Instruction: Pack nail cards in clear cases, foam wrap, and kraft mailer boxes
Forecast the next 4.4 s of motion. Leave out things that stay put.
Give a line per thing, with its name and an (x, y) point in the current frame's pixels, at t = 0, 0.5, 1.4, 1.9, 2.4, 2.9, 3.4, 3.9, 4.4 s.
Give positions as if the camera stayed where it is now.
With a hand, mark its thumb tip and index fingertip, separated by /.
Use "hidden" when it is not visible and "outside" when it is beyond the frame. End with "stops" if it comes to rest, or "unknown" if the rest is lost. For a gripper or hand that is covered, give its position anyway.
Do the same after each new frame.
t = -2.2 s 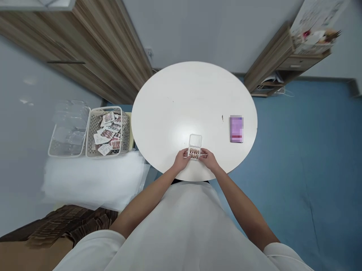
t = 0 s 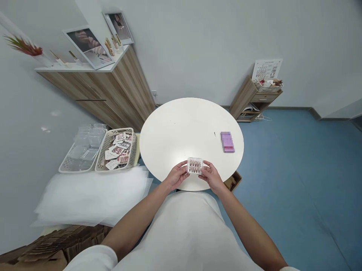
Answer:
clear plastic case with nail card: (195, 166) (202, 163) (172, 161) (148, 151) (147, 146) stops
left hand: (187, 167)/(188, 162) (199, 169)/(200, 167) (171, 167)/(167, 159) (148, 154)/(145, 151) (147, 151)/(144, 146) (147, 154)/(142, 148) (154, 171)/(152, 166) (143, 193)/(142, 187) (116, 213)/(116, 208)
right hand: (203, 167)/(203, 162) (209, 167)/(209, 162) (177, 163)/(180, 159) (151, 156)/(156, 149) (149, 153)/(154, 144) (150, 155)/(159, 145) (159, 174)/(161, 167) (153, 189)/(152, 185) (122, 214)/(123, 207)

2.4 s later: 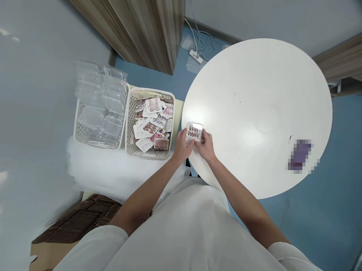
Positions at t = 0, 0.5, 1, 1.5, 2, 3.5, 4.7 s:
white foam wrap sheet: (122, 172) (122, 172) (122, 172) (122, 172) (122, 172) (124, 171) (153, 176)
left hand: (193, 140)/(187, 128) (194, 144)/(186, 131) (203, 173)/(198, 161) (193, 199)/(186, 185) (166, 216)/(162, 203) (137, 171)/(140, 172) (146, 194)/(139, 188)
right hand: (195, 142)/(202, 128) (198, 148)/(209, 132) (210, 180)/(208, 165) (202, 196)/(197, 184) (170, 214)/(167, 201) (146, 179)/(136, 177) (140, 195)/(124, 191)

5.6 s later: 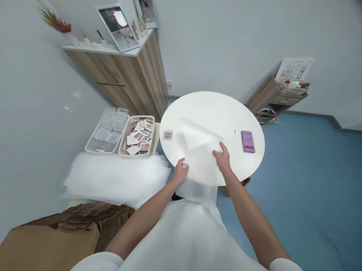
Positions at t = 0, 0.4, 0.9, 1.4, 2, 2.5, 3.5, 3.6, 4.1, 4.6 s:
clear plastic case with nail card: (168, 135) (168, 135) (168, 135) (168, 135) (168, 135) (171, 136) (211, 154) stops
white foam wrap sheet: (201, 157) (209, 152) (205, 152) (207, 150) stops
left hand: (188, 167)/(184, 159) (198, 159)/(196, 151) (199, 154)/(196, 148) (204, 161)/(203, 152) (165, 141)/(161, 136) (169, 142)/(170, 138) (208, 161)/(209, 155) (208, 161)/(208, 156) (206, 174)/(207, 169) (198, 169)/(201, 170)
right hand: (214, 152)/(220, 142) (220, 144)/(223, 136) (213, 156)/(214, 148) (215, 154)/(216, 146) (177, 140)/(179, 136) (175, 141)/(176, 136) (219, 162)/(215, 156) (219, 163)/(214, 157) (216, 178)/(215, 173) (216, 175)/(217, 171)

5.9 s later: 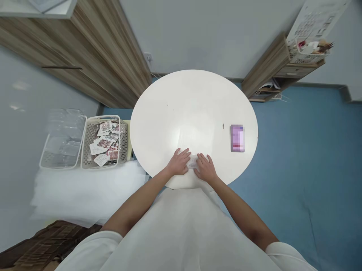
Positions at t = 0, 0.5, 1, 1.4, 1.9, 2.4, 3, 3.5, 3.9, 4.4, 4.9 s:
white foam wrap sheet: (194, 147) (193, 154) (192, 155) (191, 155) (190, 155) (191, 158) (191, 160) (191, 155) (192, 157) (190, 159) (190, 161)
left hand: (188, 166)/(191, 160) (187, 180)/(188, 171) (187, 179)/(188, 171) (182, 167)/(182, 167) (177, 160)/(176, 153) (184, 177)/(190, 167) (183, 178)/(185, 168) (174, 165)/(171, 168) (176, 168)/(173, 158) (183, 178)/(187, 166) (181, 177)/(183, 171)
right hand: (197, 168)/(196, 162) (195, 179)/(193, 172) (196, 177)/(193, 172) (196, 168)/(195, 165) (204, 162)/(202, 154) (194, 177)/(192, 168) (193, 178)/(193, 173) (204, 166)/(204, 163) (203, 169)/(208, 158) (194, 178)/(191, 169) (192, 176)/(192, 173)

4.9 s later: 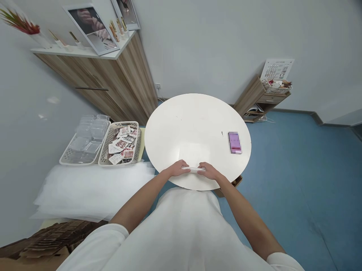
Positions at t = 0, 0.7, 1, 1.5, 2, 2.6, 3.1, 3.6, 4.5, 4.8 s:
white foam wrap sheet: (193, 166) (193, 160) (195, 162) (194, 161) (198, 160) (198, 158) (195, 159) (197, 156) (197, 156) (197, 159)
left hand: (189, 172)/(190, 169) (178, 163)/(177, 162) (190, 174)/(193, 165) (191, 180)/(195, 166) (202, 178)/(204, 164) (198, 178)/(192, 167) (192, 167)/(187, 166) (200, 166)/(201, 165) (203, 172)/(204, 163) (203, 173)/(200, 160)
right hand: (199, 173)/(198, 171) (207, 163)/(208, 157) (207, 169)/(213, 163) (205, 165)/(208, 162) (207, 164)/(207, 163) (204, 169)/(202, 158) (203, 169)/(199, 158) (202, 168)/(198, 159) (205, 171)/(198, 159) (203, 170)/(195, 160)

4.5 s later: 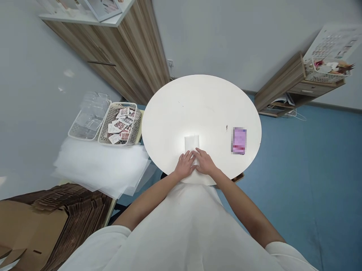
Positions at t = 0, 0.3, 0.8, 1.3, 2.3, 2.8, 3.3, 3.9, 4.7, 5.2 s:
white foam wrap sheet: (192, 149) (191, 152) (191, 157) (191, 153) (193, 154) (192, 152) (187, 152) (152, 133) (144, 127) (142, 128)
left hand: (195, 167)/(197, 158) (193, 168)/(193, 154) (190, 166)/(190, 163) (188, 156)/(187, 150) (187, 156)/(183, 149) (187, 157)/(188, 153) (183, 156)/(183, 149) (151, 138)/(151, 134) (146, 133)/(140, 128) (145, 158)/(138, 153)
right hand: (197, 166)/(192, 152) (196, 165)/(189, 153) (195, 167)/(194, 164) (195, 152)/(197, 146) (197, 161)/(201, 152) (197, 158)/(195, 151) (193, 155)/(195, 149) (159, 137)/(163, 134) (152, 135)/(160, 127) (159, 153)/(163, 145)

